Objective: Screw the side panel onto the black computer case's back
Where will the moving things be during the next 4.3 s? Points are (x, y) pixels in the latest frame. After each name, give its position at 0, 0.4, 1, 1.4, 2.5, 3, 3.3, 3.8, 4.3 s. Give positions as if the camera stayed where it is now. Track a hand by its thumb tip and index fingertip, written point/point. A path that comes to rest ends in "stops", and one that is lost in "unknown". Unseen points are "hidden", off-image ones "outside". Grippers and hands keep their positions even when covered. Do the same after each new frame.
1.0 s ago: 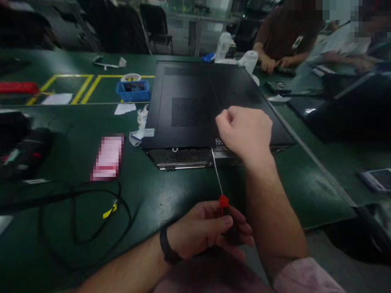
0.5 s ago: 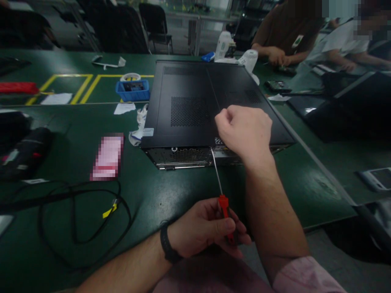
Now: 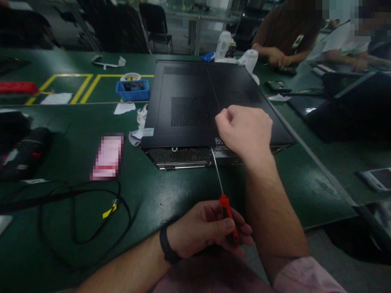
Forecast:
left hand: (234, 222)/(241, 221) (231, 218)/(240, 221) (234, 223)/(236, 229) (231, 219)/(242, 220) (238, 228)/(236, 228) (238, 229)/(240, 229) (233, 220)/(236, 224) (238, 229)/(238, 230) (235, 223)/(242, 223)

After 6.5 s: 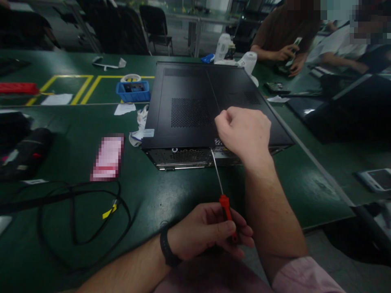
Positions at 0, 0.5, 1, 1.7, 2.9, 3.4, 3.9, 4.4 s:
left hand: (236, 226)/(244, 225) (240, 232)/(234, 226) (239, 232)/(236, 229) (238, 229)/(238, 227) (235, 223)/(233, 226) (236, 225)/(240, 226) (235, 223)/(240, 222) (237, 226)/(236, 227)

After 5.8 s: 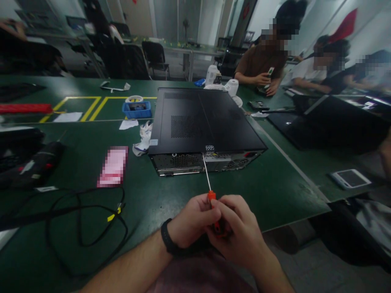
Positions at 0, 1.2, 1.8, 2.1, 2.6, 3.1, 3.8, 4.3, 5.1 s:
orange and black screwdriver: (211, 196) (222, 192) (225, 192) (224, 191) (221, 193) (222, 193) (221, 192) (224, 191) (228, 190)
left hand: (222, 214)/(226, 214) (200, 156)/(202, 146) stops
right hand: (212, 221)/(211, 202) (225, 208)/(227, 201) (233, 204)/(233, 202) (233, 204)/(235, 199) (229, 205)/(229, 201) (231, 206)/(231, 203) (227, 207)/(233, 204) (230, 207)/(233, 203) (237, 203)/(237, 197)

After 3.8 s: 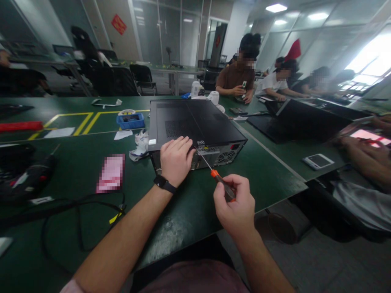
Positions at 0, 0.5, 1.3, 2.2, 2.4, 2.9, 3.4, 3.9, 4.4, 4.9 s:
right hand: (221, 184)/(225, 180) (223, 182)/(225, 178) (227, 178)/(227, 173) (226, 179)/(225, 176) (226, 179)/(226, 176) (225, 177)/(225, 176) (225, 176)/(228, 172) (222, 184)/(223, 179) (223, 182)/(228, 175) (225, 179)/(225, 176)

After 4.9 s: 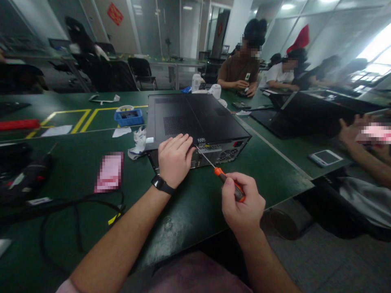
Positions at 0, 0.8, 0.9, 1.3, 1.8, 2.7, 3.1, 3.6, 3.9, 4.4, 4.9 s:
orange and black screwdriver: (218, 171) (219, 172) (219, 172) (220, 173) (219, 173) (218, 172) (219, 171) (220, 166) (219, 163) (219, 172) (218, 173)
right hand: (228, 180)/(227, 177) (227, 184)/(230, 177) (227, 185)/(229, 178) (230, 185)/(230, 178) (227, 187)/(229, 178) (227, 185)/(228, 178) (227, 183)/(233, 175) (231, 174)/(232, 167) (229, 173)/(232, 166) (228, 183)/(233, 176) (225, 186)/(231, 177)

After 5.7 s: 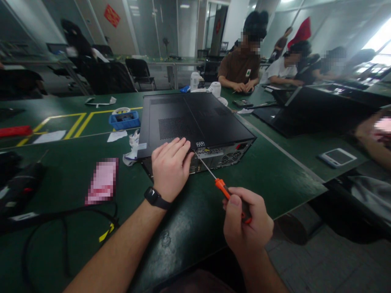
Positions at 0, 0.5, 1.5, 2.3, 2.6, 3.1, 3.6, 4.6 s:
orange and black screwdriver: (219, 184) (219, 184) (218, 184) (222, 186) (227, 187) (226, 182) (229, 179) (224, 181)
right hand: (230, 197)/(231, 189) (229, 199)/(231, 189) (227, 201)/(233, 191) (235, 199)/(234, 194) (237, 202)/(240, 195) (224, 201)/(224, 193) (222, 197)/(217, 188) (218, 200)/(214, 192)

